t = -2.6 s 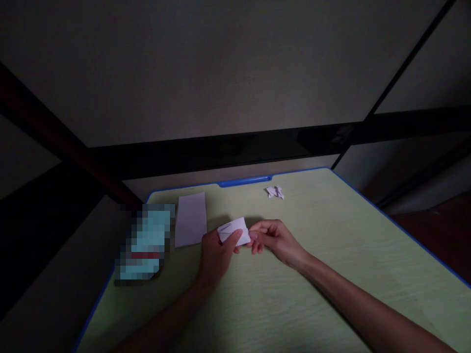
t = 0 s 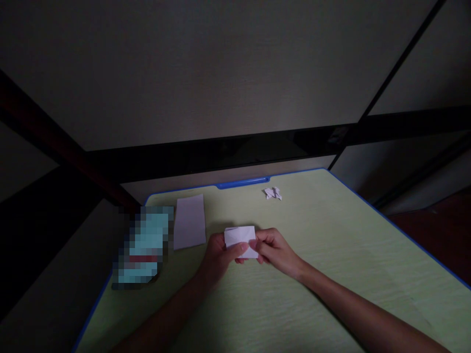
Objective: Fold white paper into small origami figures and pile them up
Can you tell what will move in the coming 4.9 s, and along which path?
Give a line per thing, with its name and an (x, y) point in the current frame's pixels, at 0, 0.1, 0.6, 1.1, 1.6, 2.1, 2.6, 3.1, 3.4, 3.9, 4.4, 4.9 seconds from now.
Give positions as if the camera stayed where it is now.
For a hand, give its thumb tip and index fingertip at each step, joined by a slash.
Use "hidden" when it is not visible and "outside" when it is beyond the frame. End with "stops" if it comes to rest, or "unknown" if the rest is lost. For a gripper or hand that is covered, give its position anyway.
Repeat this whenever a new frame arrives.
left hand: (249, 245)/(247, 253) (249, 248)/(247, 255) (247, 244)/(246, 251) (249, 247)/(247, 257) (249, 244)/(247, 254) (246, 242)/(248, 252) (242, 233)/(242, 244) (241, 235)/(241, 241) (241, 236)/(241, 240) (245, 239)/(240, 246) (245, 240)/(241, 246) (243, 237)/(242, 243)
right hand: (247, 242)/(260, 261) (248, 243)/(259, 263) (247, 244)/(246, 264) (250, 251)/(252, 264) (250, 243)/(250, 256) (252, 241)/(260, 253) (251, 245)/(251, 228) (252, 240)/(252, 229) (251, 238)/(249, 234) (251, 234)/(247, 233) stops

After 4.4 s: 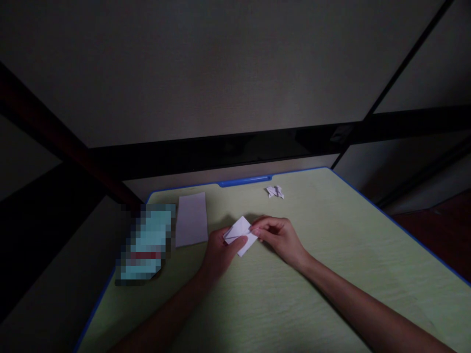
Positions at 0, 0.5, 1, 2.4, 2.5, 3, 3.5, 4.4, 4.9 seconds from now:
folded white origami paper: (241, 235) (243, 237) (249, 244) (250, 247) (250, 246) (251, 246) (250, 246) (248, 246) (249, 250)
left hand: (248, 238)/(243, 244) (246, 235)/(245, 241) (250, 240)/(250, 250) (253, 244)/(254, 249) (253, 243)/(254, 249) (258, 242)/(255, 251) (254, 240)/(252, 250) (252, 241)/(250, 248) (254, 245)/(250, 252)
right hand: (252, 232)/(251, 232) (252, 230)/(253, 231) (252, 231)/(254, 233) (251, 231)/(254, 235) (252, 232)/(255, 234) (252, 231)/(257, 235) (254, 226)/(257, 233) (252, 234)/(259, 243) (248, 237)/(259, 245)

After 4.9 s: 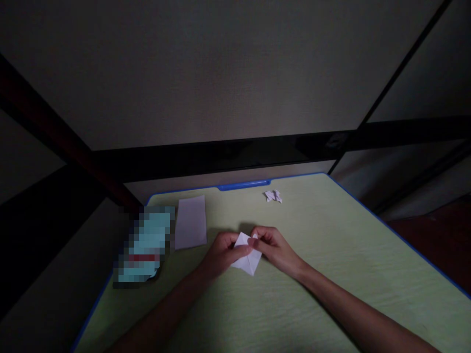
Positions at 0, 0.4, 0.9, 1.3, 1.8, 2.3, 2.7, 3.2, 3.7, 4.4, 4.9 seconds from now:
folded white origami paper: (247, 253) (246, 255) (245, 244) stops
left hand: (252, 248)/(248, 255) (252, 249)/(249, 254) (249, 240)/(247, 245) (246, 238)/(246, 243) (248, 243)/(248, 246) (246, 247)/(251, 246) (249, 243)/(252, 247) stops
right hand: (247, 241)/(256, 249) (249, 237)/(255, 252) (249, 233)/(254, 242) (249, 237)/(251, 227) (250, 241)/(251, 241) (255, 245)/(253, 246) (254, 244)/(254, 248) (255, 240)/(254, 237) (249, 234)/(257, 246) stops

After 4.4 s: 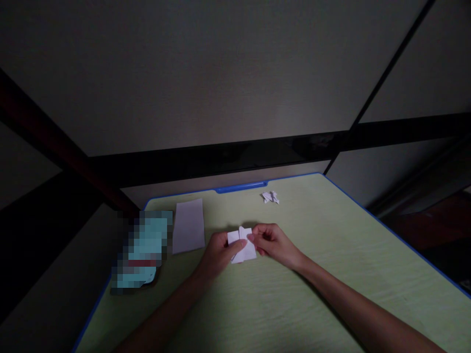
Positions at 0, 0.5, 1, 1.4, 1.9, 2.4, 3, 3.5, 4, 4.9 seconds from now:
folded white origami paper: (241, 245) (241, 246) (242, 246) (244, 248) (245, 248) (242, 235) (243, 242) (241, 242) (240, 243) (244, 246)
left hand: (248, 242)/(248, 250) (247, 242)/(248, 248) (247, 242)/(248, 245) (249, 245)/(249, 250) (242, 240)/(244, 245) (246, 237)/(247, 239) (244, 237)/(245, 243) (246, 241)/(245, 246) (241, 238)/(241, 246) (244, 240)/(243, 251)
right hand: (247, 236)/(256, 247) (247, 236)/(256, 246) (246, 241)/(254, 252) (247, 245)/(252, 255) (249, 239)/(263, 251) (240, 248)/(251, 236) (250, 237)/(254, 226) (248, 244)/(247, 237) (249, 241)/(245, 235) (249, 233)/(250, 234)

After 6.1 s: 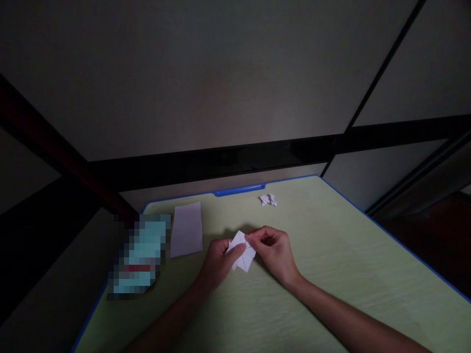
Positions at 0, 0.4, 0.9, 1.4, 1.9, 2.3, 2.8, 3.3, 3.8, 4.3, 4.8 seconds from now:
folded white origami paper: (241, 251) (240, 249) (241, 249) (241, 249) (239, 250) (241, 253) (244, 247) (244, 247) (238, 243) (238, 241) (235, 239)
left hand: (247, 245)/(242, 259) (243, 243)/(240, 256) (249, 245)/(244, 255) (248, 243)/(243, 254) (243, 242)/(240, 254) (246, 247)/(243, 257) (243, 242)/(244, 251) (242, 242)/(243, 253) (244, 242)/(244, 251) (242, 241)/(244, 248) (239, 239)/(241, 246)
right hand: (247, 237)/(248, 242) (248, 235)/(248, 238) (248, 235)/(250, 238) (249, 233)/(251, 238) (244, 239)/(253, 248) (245, 243)/(254, 255) (246, 242)/(252, 251) (246, 239)/(251, 253) (245, 243)/(251, 238) (246, 241)/(254, 231) (266, 219)/(269, 221)

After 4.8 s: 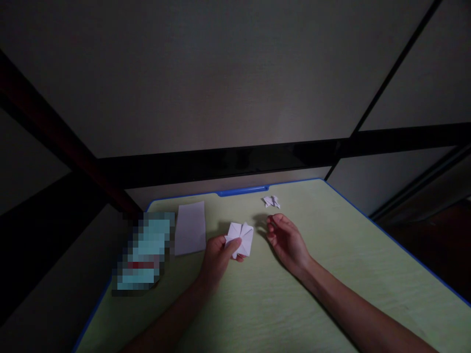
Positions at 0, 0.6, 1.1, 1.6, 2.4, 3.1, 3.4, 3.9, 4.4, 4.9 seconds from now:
right hand: (270, 220)/(273, 223) (250, 242)/(251, 239) (250, 243)/(249, 239) (250, 247)/(248, 247) (251, 251)/(249, 252) (249, 242)/(251, 249) (250, 238)/(252, 245) (250, 240)/(252, 246) (247, 243)/(256, 254) (250, 241)/(257, 253)

